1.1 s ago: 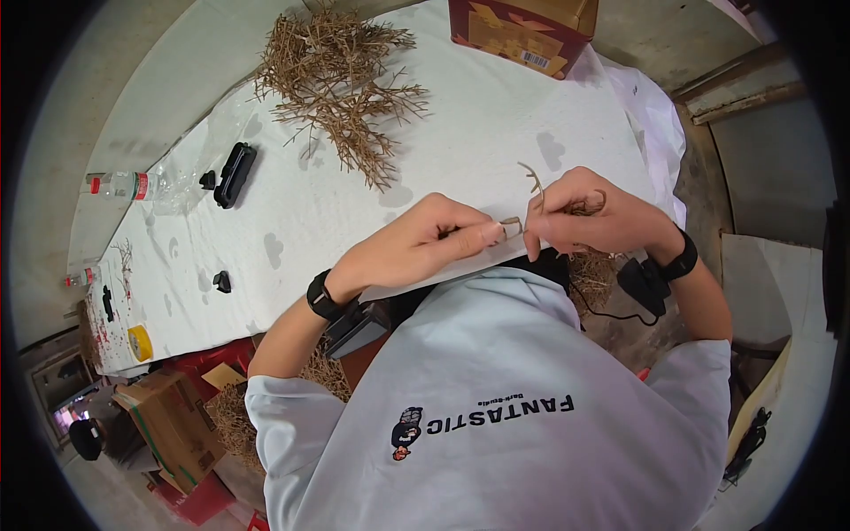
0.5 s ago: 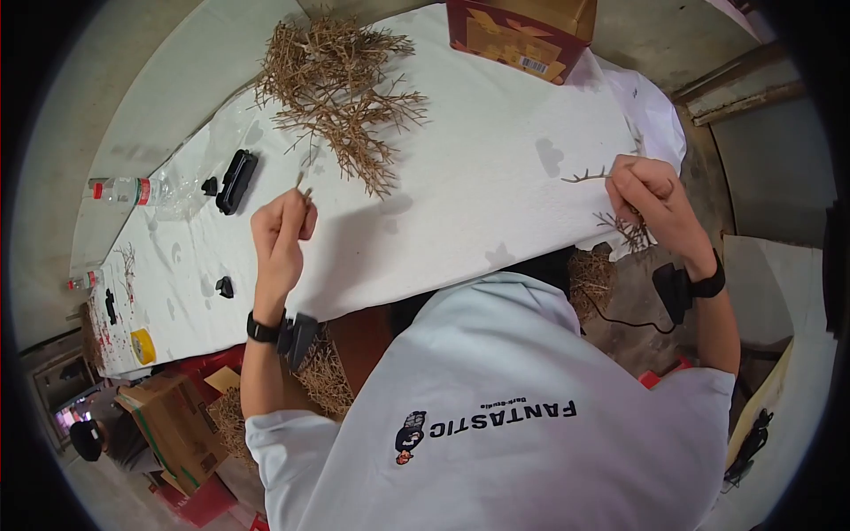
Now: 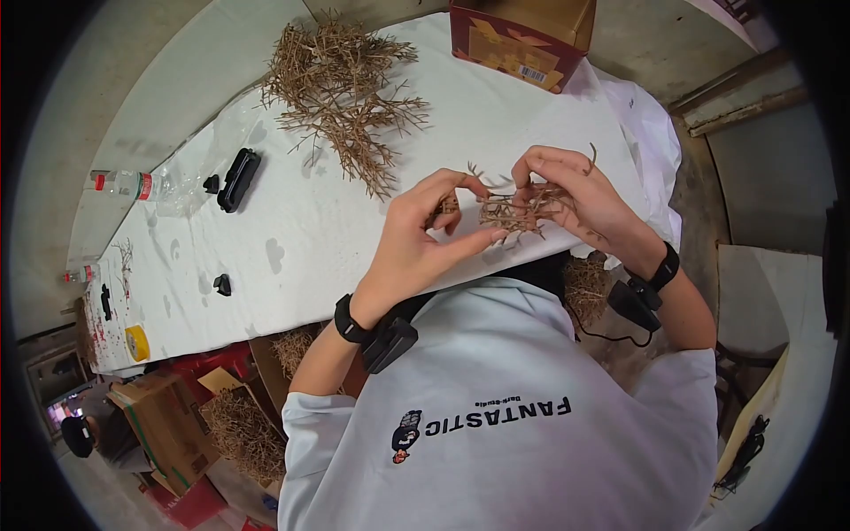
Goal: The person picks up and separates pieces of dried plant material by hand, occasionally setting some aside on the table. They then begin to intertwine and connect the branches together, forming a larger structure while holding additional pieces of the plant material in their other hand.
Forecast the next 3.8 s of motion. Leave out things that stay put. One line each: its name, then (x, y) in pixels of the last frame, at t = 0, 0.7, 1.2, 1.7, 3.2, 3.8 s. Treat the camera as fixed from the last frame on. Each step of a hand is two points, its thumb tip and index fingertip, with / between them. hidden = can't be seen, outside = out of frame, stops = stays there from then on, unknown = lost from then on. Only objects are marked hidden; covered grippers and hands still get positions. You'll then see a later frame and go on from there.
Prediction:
forked dried branch: (529, 203) (529, 192) (508, 190) (518, 207) (531, 272) (552, 204)
small bunch of dried stems: (446, 208) (432, 192) (428, 189) (449, 200) (450, 288) (398, 239)
left hand: (487, 227)/(467, 211) (487, 211)/(437, 204) (483, 189)/(435, 191) (492, 223)/(459, 206) (446, 297)/(441, 292) (422, 254)/(411, 247)
right hand: (534, 158)/(520, 182) (539, 175)/(532, 187) (509, 193)/(513, 202) (506, 236)/(505, 231) (531, 295)/(552, 273) (549, 212)/(561, 214)

